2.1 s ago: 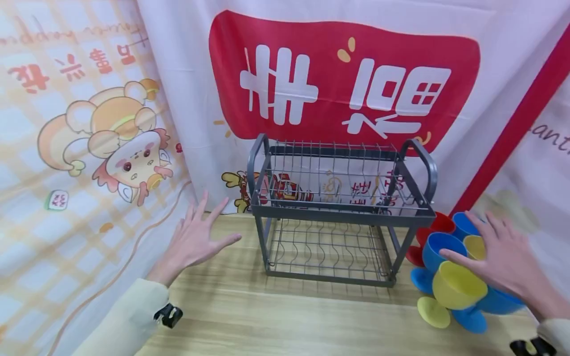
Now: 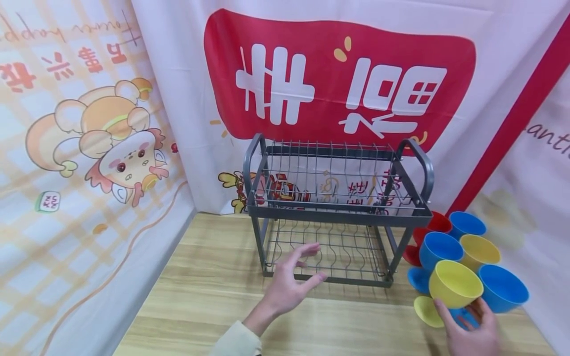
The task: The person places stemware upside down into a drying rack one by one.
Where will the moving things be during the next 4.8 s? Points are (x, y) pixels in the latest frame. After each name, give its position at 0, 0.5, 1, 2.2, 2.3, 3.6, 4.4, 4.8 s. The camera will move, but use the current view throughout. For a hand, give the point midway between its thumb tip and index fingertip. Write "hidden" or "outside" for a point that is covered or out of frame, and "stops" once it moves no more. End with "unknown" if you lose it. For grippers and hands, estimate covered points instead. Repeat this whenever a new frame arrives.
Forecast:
yellow plastic goblet: (452, 288) (451, 288) hidden (339, 278) (338, 278) (332, 278) (337, 277) (328, 280)
left hand: (319, 258) (342, 269) (335, 270) (316, 272) (318, 272) (315, 276) (315, 281) (318, 286)
right hand: (456, 296) (444, 293) unknown

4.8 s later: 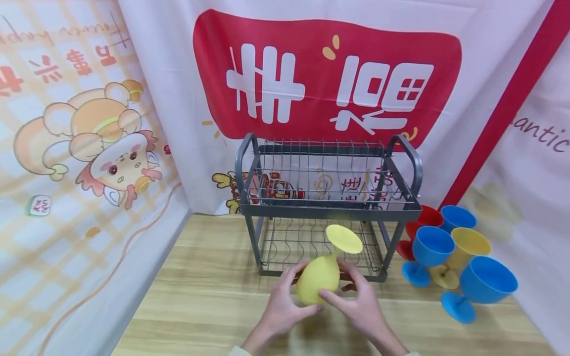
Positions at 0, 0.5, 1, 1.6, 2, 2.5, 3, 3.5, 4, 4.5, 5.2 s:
yellow plastic goblet: (322, 276) (320, 278) (325, 278) (341, 278) (368, 276) (428, 262) (466, 208) (472, 162) (410, 144) (379, 141) (366, 157)
left hand: (312, 282) (314, 285) (293, 266) (235, 171) (242, 169) stops
right hand: (323, 273) (314, 280) (320, 281) (335, 278) (364, 274) (425, 259) (462, 209) (465, 163) (406, 145) (373, 143) (361, 156)

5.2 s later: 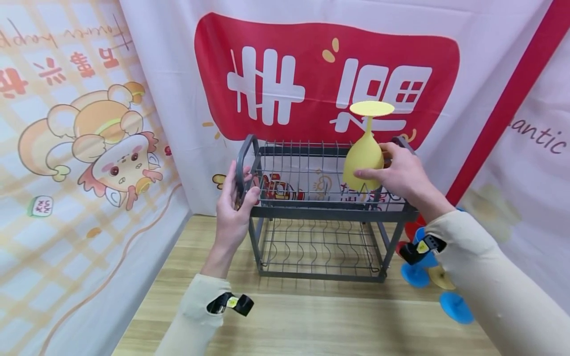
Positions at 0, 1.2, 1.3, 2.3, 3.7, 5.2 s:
blue plastic goblet: (457, 307) (457, 307) (457, 307) (457, 307) (476, 283) (380, 269)
right hand: (360, 158) (394, 141) (410, 144) (484, 219) (484, 287) (378, 266)

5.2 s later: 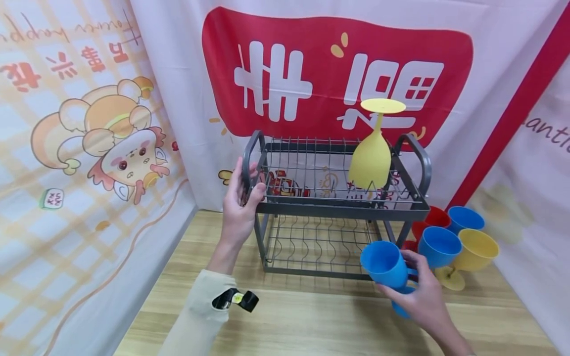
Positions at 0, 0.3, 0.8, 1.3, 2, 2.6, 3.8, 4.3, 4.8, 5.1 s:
blue plastic goblet: (387, 268) (372, 267) (345, 270) (340, 271) (329, 271) (324, 270) (322, 275) (325, 276) (349, 276) (375, 279)
left hand: (249, 169) (249, 169) (249, 171) (239, 196) (311, 256) (313, 261) (315, 276) (318, 277) (248, 219) (236, 195)
right hand: (384, 265) (363, 264) (333, 267) (328, 269) (319, 273) (320, 274) (318, 275) (320, 275) (344, 273) (371, 273)

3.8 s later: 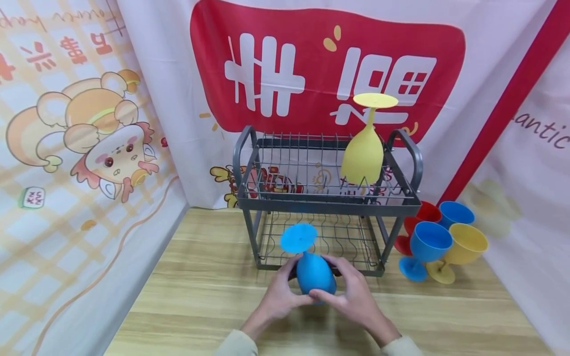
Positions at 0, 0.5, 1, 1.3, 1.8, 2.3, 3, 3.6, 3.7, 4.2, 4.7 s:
blue plastic goblet: (314, 273) (318, 273) (341, 273) (367, 276) (419, 266) (454, 221) (466, 163) (378, 147) (362, 143) (321, 135) (307, 149)
left hand: (309, 273) (311, 274) (239, 217) (226, 193) (237, 175) stops
right hand: (311, 272) (314, 272) (337, 270) (364, 269) (418, 260) (454, 215) (462, 157) (376, 143) (359, 140) (318, 134) (306, 149)

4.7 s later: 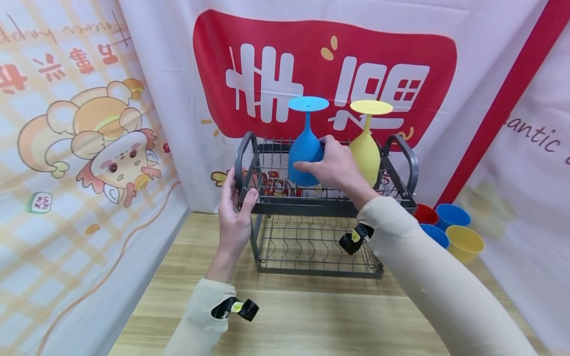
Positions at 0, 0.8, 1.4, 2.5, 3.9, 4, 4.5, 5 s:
blue plastic goblet: (435, 236) (435, 236) (435, 236) (435, 236) (418, 244) (418, 244) (415, 244) (412, 250)
right hand: (305, 154) (315, 145) (366, 158) (438, 229) (423, 247) (422, 247) (419, 245) (417, 249)

